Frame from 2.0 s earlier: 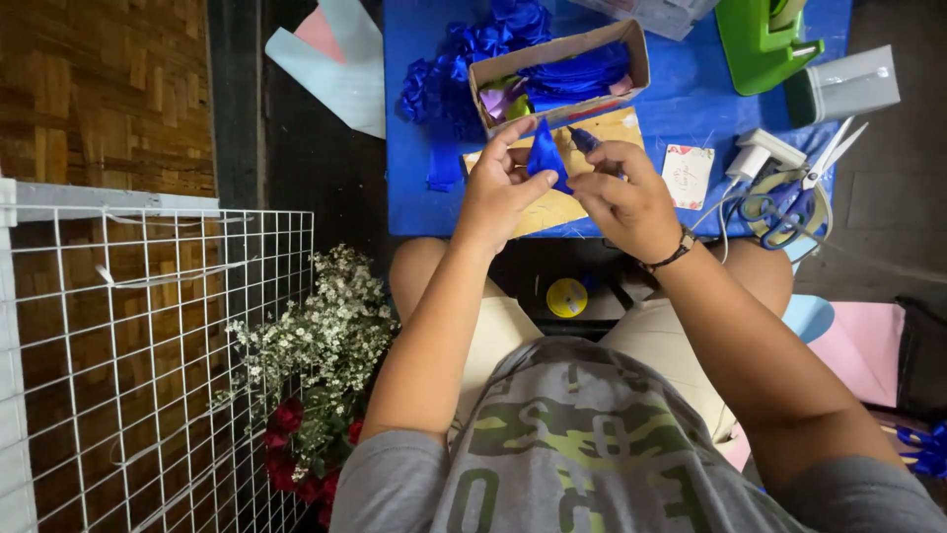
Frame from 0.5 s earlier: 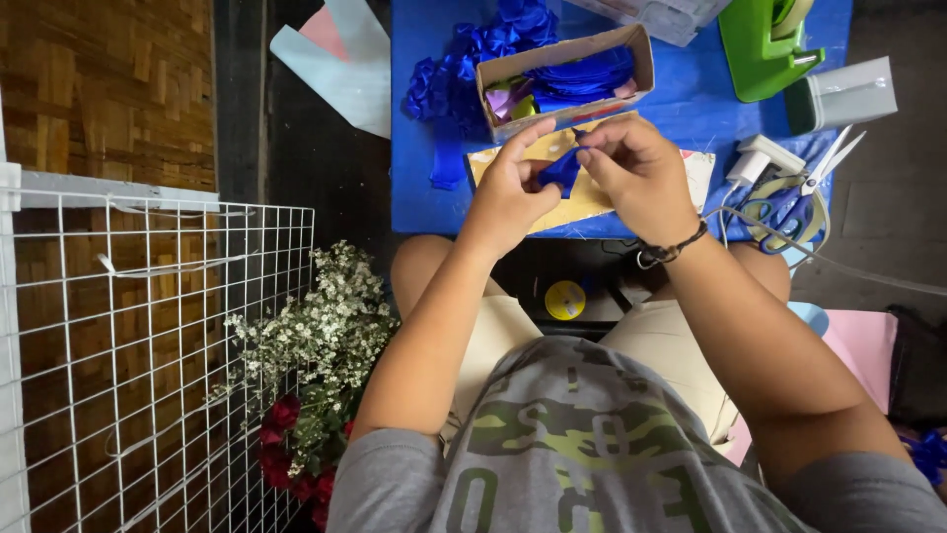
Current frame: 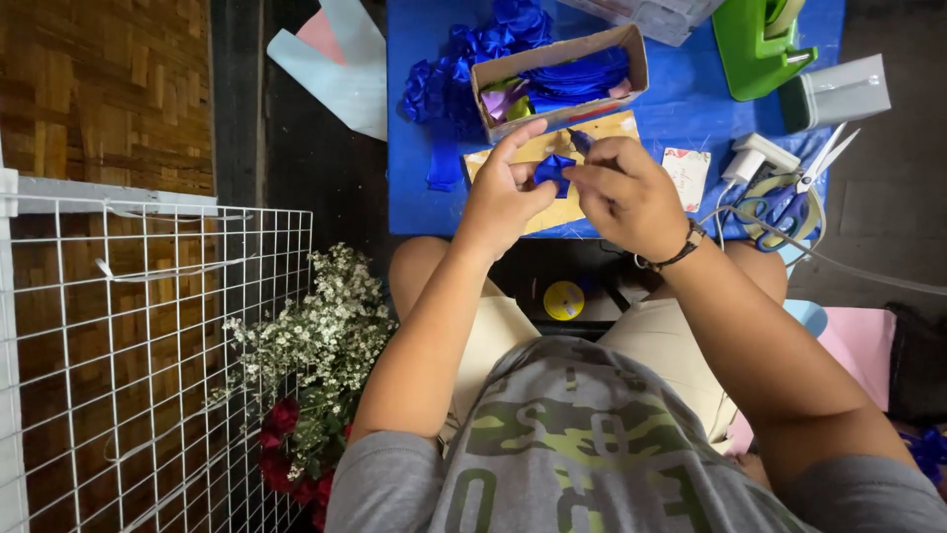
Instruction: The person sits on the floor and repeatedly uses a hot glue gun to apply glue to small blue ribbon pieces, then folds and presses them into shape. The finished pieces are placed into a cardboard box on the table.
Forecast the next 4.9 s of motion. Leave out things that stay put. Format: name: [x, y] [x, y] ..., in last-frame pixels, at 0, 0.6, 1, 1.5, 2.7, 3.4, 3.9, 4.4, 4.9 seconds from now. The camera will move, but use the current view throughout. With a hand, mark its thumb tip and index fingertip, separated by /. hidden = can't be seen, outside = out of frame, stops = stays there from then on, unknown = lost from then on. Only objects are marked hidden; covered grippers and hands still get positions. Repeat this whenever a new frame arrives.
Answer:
blue satin ribbon piece: [555, 173] [555, 180] [570, 176] [576, 172] [571, 186] [543, 170] [432, 122] hidden hidden
left hand: [552, 188]/[543, 123] [555, 194]/[545, 119] [560, 193]/[537, 137] [569, 196]/[550, 153] [568, 203]/[560, 202] [538, 190]/[531, 193] [442, 133]/[434, 140] [449, 52]/[442, 59] [447, 188]/[450, 181]
right hand: [582, 176]/[568, 173] [574, 181]/[571, 172] [581, 171]/[579, 177] [590, 169]/[583, 178] [591, 167]/[586, 176] [543, 268]/[532, 259] [569, 332]/[574, 329] [597, 266]/[591, 255] [608, 197]/[635, 156]

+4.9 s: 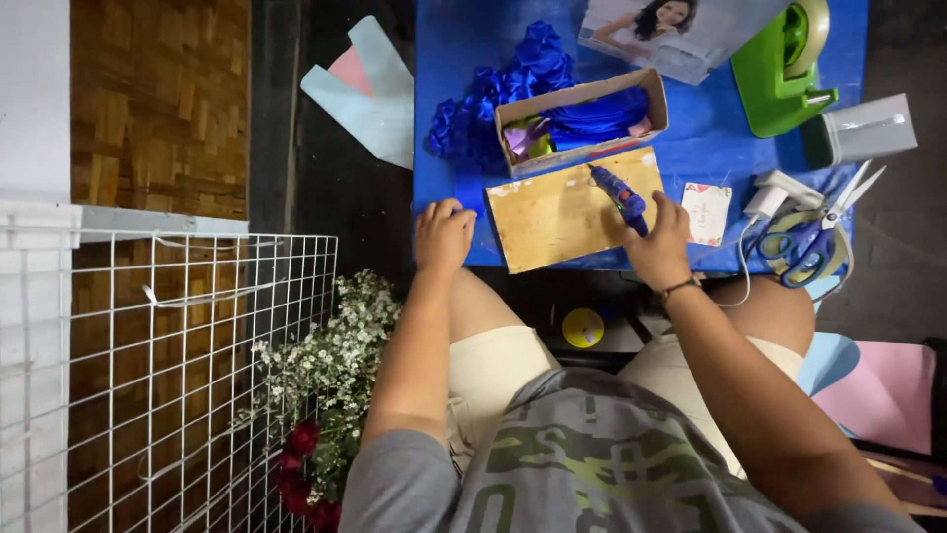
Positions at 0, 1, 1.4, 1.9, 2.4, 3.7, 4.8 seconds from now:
blue satin ribbon piece: [469, 197] [554, 223] [553, 222] [552, 222] [553, 222] [553, 221] [561, 223]
blue hot glue gun: [623, 195] [601, 217] [590, 212] [586, 214] [595, 228] [606, 239] [632, 192]
left hand: [470, 222]/[473, 215] [559, 243]/[550, 205] [559, 244]/[549, 204] [560, 243]/[548, 204] [559, 243]/[549, 203] [559, 242]/[548, 204] [548, 206]/[545, 204]
right hand: [628, 233]/[656, 193] [595, 235]/[614, 231] [587, 234]/[608, 232] [588, 234]/[610, 228] [596, 246]/[618, 243] [604, 258]/[621, 253] [625, 230]/[649, 180]

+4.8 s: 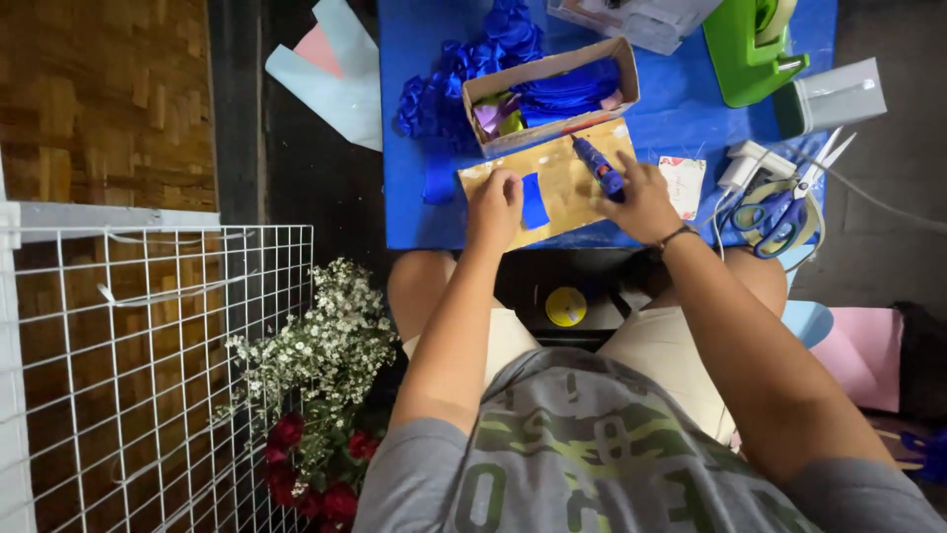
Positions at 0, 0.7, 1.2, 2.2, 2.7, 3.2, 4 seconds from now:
left hand: [519, 184]/[517, 182] [537, 195]/[539, 187] [513, 214]/[525, 204] [512, 215]/[525, 205] [514, 216]/[538, 211] [532, 209]/[534, 200] [541, 196]/[527, 162]
right hand: [598, 206]/[620, 154] [545, 202]/[543, 194] [550, 210]/[544, 205] [551, 216]/[545, 213] [561, 216]/[546, 201] [558, 225]/[550, 215] [563, 211]/[568, 208]

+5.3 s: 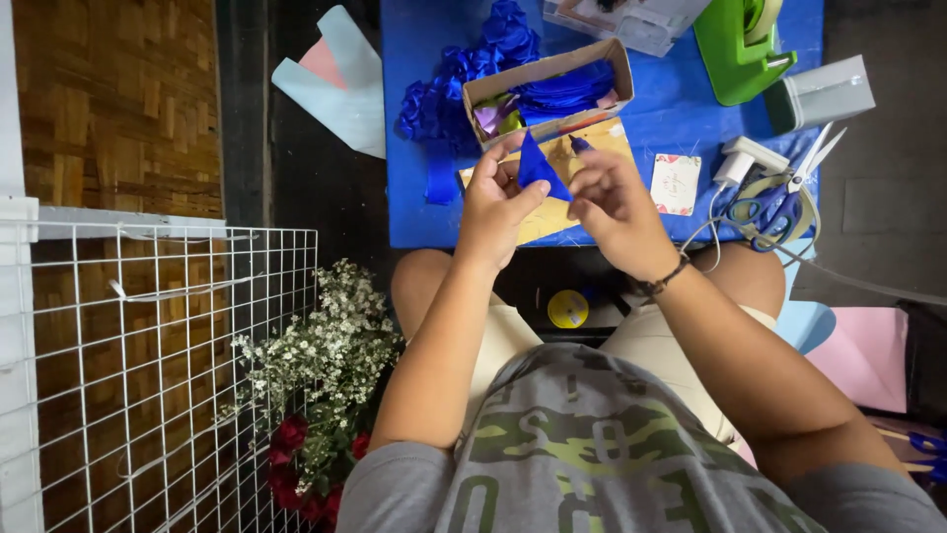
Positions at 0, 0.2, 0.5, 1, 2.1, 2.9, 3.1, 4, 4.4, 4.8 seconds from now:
blue satin ribbon piece: [539, 169] [538, 170] [547, 169] [558, 173] [555, 191] [557, 200] [565, 191] [567, 204] stops
left hand: [547, 185]/[519, 135] [549, 190]/[523, 133] [552, 190]/[526, 137] [557, 197]/[537, 135] [557, 209]/[547, 156] [554, 215]/[548, 156] [558, 210]/[542, 160] [557, 208]/[538, 170] [560, 206]/[558, 202] [555, 203]/[555, 206]
right hand: [580, 202]/[581, 168] [575, 198]/[567, 192] [570, 192]/[571, 188] [568, 189]/[574, 187] [578, 190]/[571, 185] [583, 204]/[574, 183] [582, 196]/[579, 196] [585, 198]/[581, 194] [596, 190]/[594, 197] [584, 197]/[586, 205]

